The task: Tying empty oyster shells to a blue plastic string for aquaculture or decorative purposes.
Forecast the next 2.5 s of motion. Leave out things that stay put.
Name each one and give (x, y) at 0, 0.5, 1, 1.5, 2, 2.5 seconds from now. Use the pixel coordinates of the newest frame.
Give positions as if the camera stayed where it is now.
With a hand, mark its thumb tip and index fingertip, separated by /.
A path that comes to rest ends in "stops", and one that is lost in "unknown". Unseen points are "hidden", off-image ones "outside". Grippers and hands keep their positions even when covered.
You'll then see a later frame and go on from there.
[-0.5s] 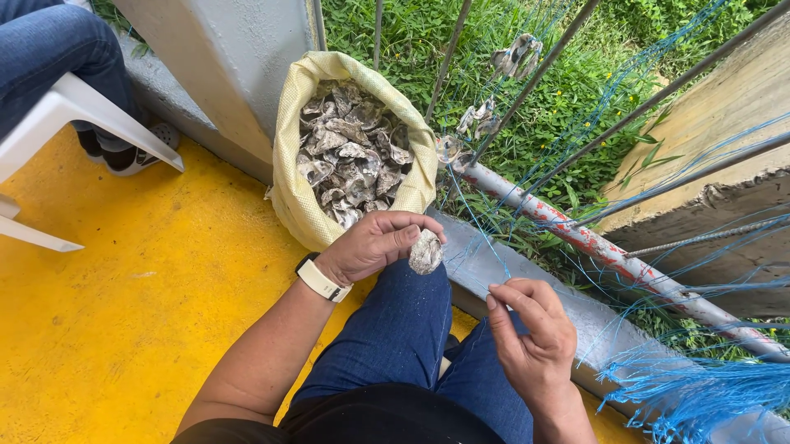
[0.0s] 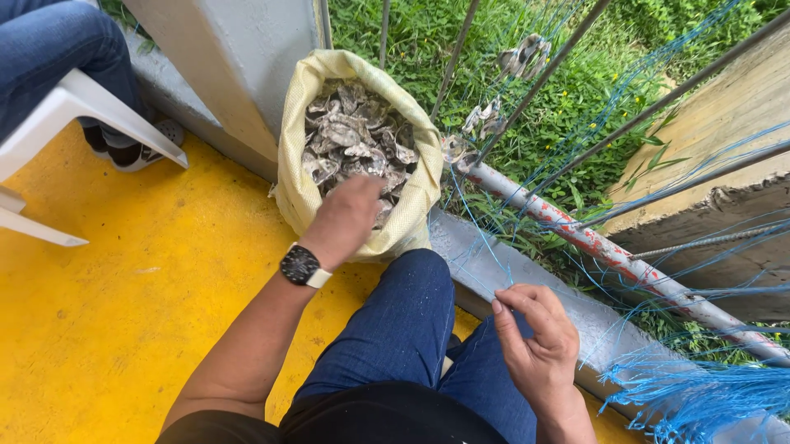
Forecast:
small white oyster shell: hidden hidden hidden (433, 235) (447, 244) (481, 280)
left hand: (380, 206)/(378, 192) (371, 213)/(366, 212) (385, 202)/(382, 204) (428, 231)/(433, 224) (443, 248)/(447, 241) (464, 271)/(479, 247)
right hand: (496, 305)/(500, 296) (488, 308)/(491, 299) (487, 304)/(491, 295) (480, 283)/(482, 277) (483, 288)/(486, 278) (491, 286)/(483, 278)

